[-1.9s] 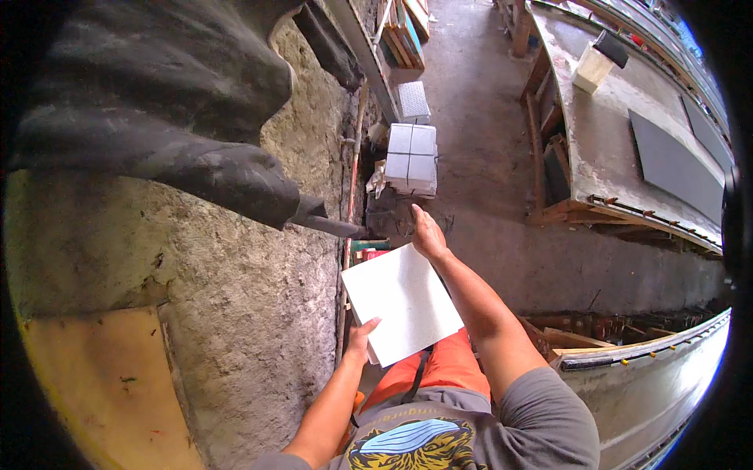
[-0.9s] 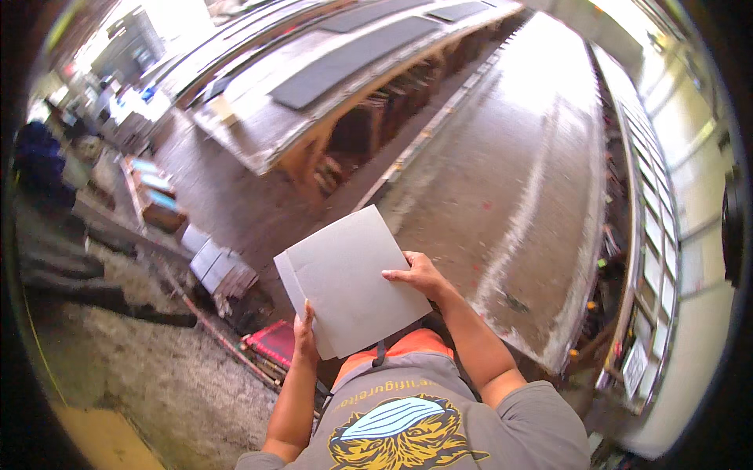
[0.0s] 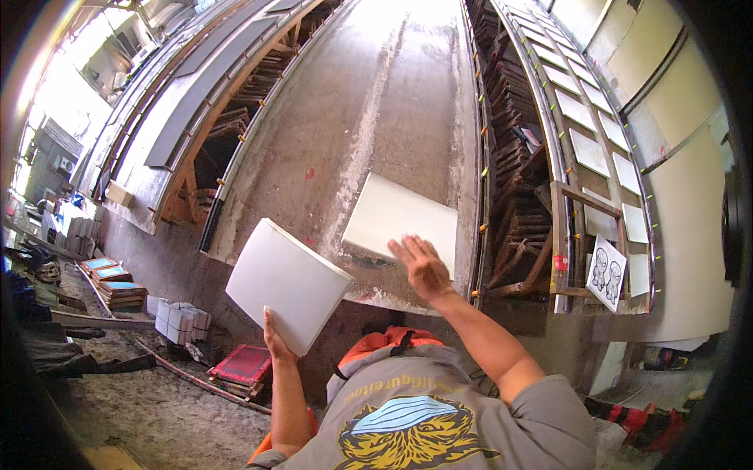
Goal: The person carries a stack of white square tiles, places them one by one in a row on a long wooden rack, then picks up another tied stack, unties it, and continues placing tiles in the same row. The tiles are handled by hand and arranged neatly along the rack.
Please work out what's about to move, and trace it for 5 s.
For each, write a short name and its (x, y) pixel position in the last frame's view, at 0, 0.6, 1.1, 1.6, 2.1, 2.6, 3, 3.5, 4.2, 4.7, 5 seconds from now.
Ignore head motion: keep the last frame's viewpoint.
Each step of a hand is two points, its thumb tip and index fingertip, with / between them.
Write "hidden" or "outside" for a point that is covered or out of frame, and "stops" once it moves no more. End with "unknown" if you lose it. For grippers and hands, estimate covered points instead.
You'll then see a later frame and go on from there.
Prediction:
stack of white square tiles: (288, 286) (321, 301) (343, 337) (345, 344) (365, 336) (378, 293) (390, 279) (371, 301) (392, 254) (398, 262) (403, 260)
white square tile: (402, 223) (398, 242) (390, 242) (393, 238) (397, 244) (385, 208) stops
white square tile: hidden hidden hidden hidden hidden hidden hidden (435, 194) (429, 132) (426, 139) (424, 141)
left hand: (266, 312)/(278, 300) (305, 334)/(313, 319) (343, 381)/(340, 361) (347, 386)/(344, 368) (371, 374)/(363, 363) (386, 336)/(379, 314) (392, 327)/(380, 305) (403, 301)/(391, 291) (399, 288)/(382, 290) (419, 296)/(400, 299) (425, 290)/(409, 294)
right hand: (410, 261)/(393, 241) (392, 279)/(382, 262) (385, 291)/(378, 262) (387, 290)/(377, 259) (392, 264)/(377, 236) (396, 258)/(392, 238) (413, 250)/(403, 228) (410, 205)/(396, 205) (423, 163)/(406, 154) (416, 170)/(400, 140) (420, 167)/(406, 139)

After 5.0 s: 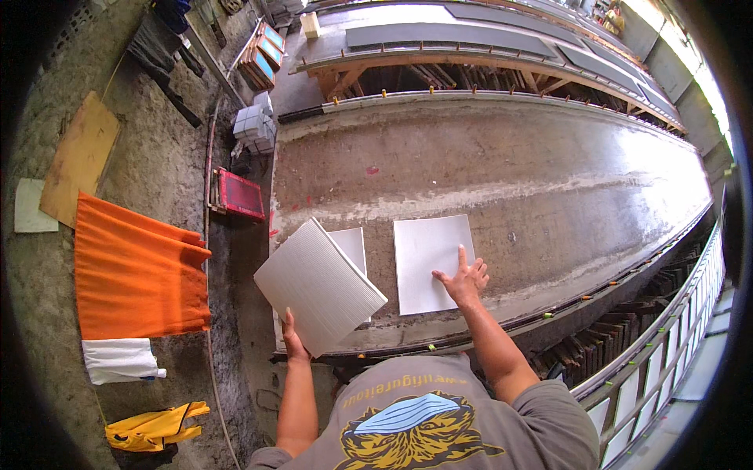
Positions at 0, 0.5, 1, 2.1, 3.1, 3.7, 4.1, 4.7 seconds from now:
stack of white square tiles: (319, 287) (346, 277) (392, 257) (420, 262) (460, 253) (499, 257) (516, 247) (513, 235)
white square tile: hidden hidden hidden (517, 241) (501, 245) (455, 258) stops
left hand: (288, 311)/(294, 301) (311, 299)/(313, 286) (349, 283)/(360, 270) (398, 283)/(392, 276) (441, 273)/(427, 265) (463, 267)/(469, 258) (486, 258)/(484, 249) (513, 246)/(503, 243)
right hand: (435, 275)/(463, 248) (436, 270)/(459, 248) (432, 276)/(451, 259) (508, 267)/(512, 252) (514, 252)/(519, 241) (529, 269)/(537, 260) (542, 265)/(552, 248) (589, 228)/(591, 222)

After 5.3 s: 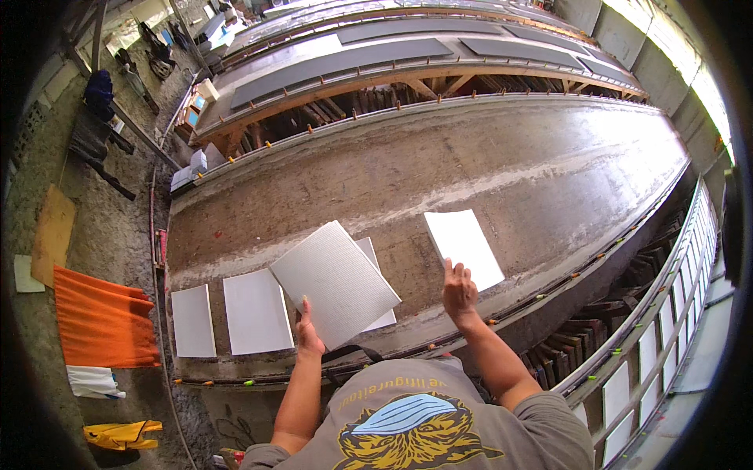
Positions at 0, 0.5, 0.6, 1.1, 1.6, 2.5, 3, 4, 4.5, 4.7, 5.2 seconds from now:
stack of white square tiles: (334, 283) (338, 289) (338, 289) (362, 286) (369, 272) (464, 246) (462, 256) (510, 237) (553, 215) (559, 209) (605, 180)
white square tile: (464, 250) (449, 256) stops
white square tile: hidden hidden hidden hidden (404, 272) (545, 218) (524, 229) (521, 222) (526, 226) stops
left hand: (305, 301)/(311, 296) (307, 306)/(313, 301) (308, 307)/(314, 303) (317, 307)/(331, 296) (355, 288)/(363, 283) (419, 269)/(422, 261) (420, 279)/(420, 272) (469, 256)/(467, 255) (517, 230)/(510, 231) (524, 230)/(515, 231) (537, 267)/(526, 248)
right hand: (453, 279)/(451, 260) (424, 288)/(426, 271) (419, 290)/(425, 271) (422, 275)/(427, 263) (434, 285)/(450, 274) (537, 247)/(538, 228) (509, 260)/(508, 245) (524, 240)/(530, 231) (557, 242)/(553, 230) (565, 235)/(563, 222) (602, 216)/(604, 199)

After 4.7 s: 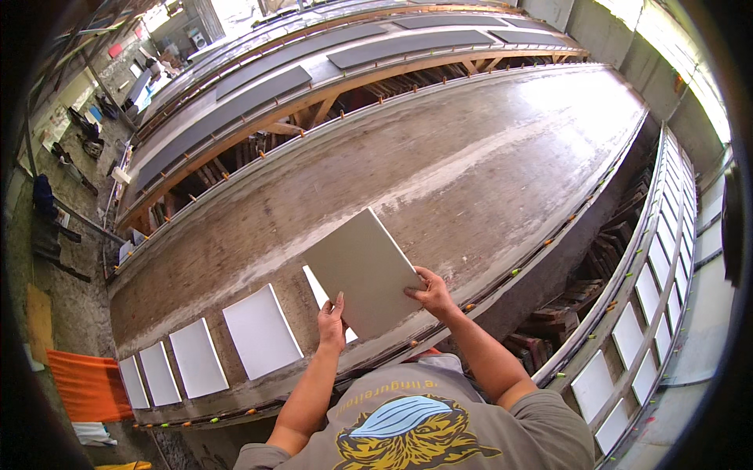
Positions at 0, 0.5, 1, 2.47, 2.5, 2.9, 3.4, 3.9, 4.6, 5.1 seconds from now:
stack of white square tiles: (365, 273) (447, 210) (439, 234) (439, 239) (439, 240) (434, 246) stops
left hand: (339, 296)/(340, 294) (385, 325)/(372, 303) (385, 337)/(370, 305) (378, 334)/(368, 308) (378, 334)/(367, 309) (339, 347)/(326, 332) (268, 376)/(260, 368) (221, 374)/(218, 368) (184, 386)/(184, 383) (160, 387)/(160, 383)
right hand: (405, 290)/(406, 272) (468, 254)/(464, 232) (446, 269)/(437, 251) (428, 284)/(426, 268) (427, 284)/(426, 268) (377, 309)/(378, 284) (273, 354)/(266, 332) (221, 365)/(210, 348) (182, 379)/(174, 363) (158, 381)/(151, 366)

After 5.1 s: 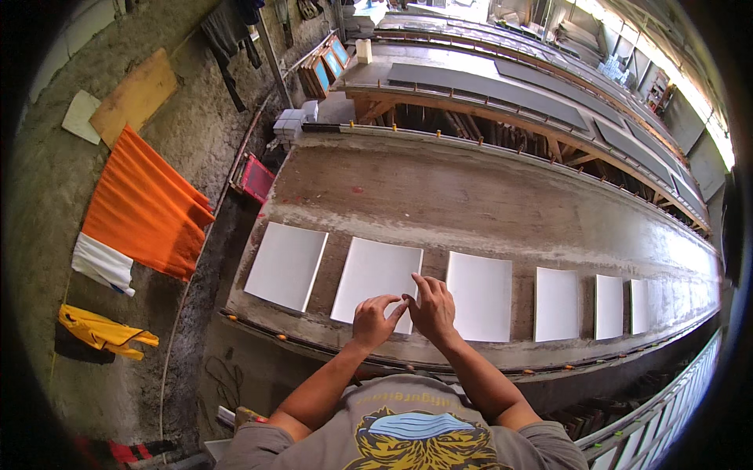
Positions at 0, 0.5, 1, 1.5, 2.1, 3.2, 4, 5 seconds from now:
left hand: (405, 307)/(396, 300) (349, 311)/(344, 303) (316, 350)/(310, 350) (314, 339)/(305, 333) (314, 298)/(302, 287) (315, 292)/(310, 285) (285, 276)/(282, 269) (254, 280)/(254, 277)
right hand: (408, 297)/(416, 275) (357, 291)/(365, 268) (346, 294)/(353, 270) (350, 291)/(357, 265) (320, 292)/(324, 264) (319, 280)/(324, 254) (292, 271)/(295, 248) (276, 263)/(283, 242)

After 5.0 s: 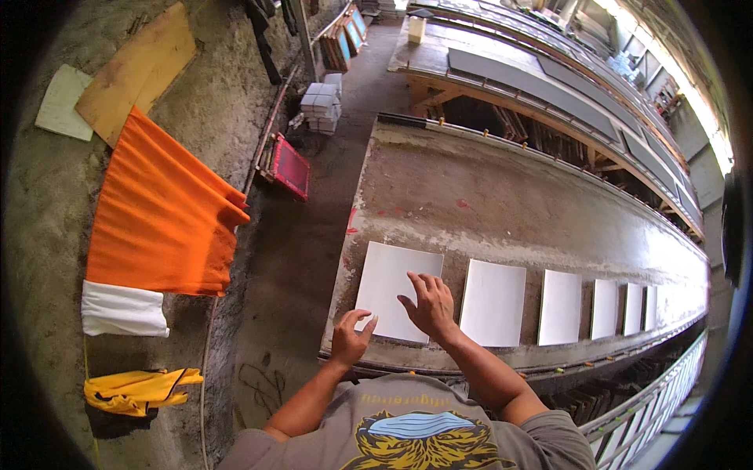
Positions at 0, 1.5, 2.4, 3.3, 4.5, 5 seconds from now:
left hand: (375, 320)/(368, 314) (290, 300)/(287, 293) (270, 218)/(270, 215) (309, 102)/(308, 104) (311, 104)/(301, 109) (304, 96)/(302, 104)
right hand: (402, 298)/(411, 273) (310, 286)/(321, 263) (272, 226)/(284, 208) (312, 103)/(322, 93) (321, 111)/(331, 115) (325, 101)/(337, 105)

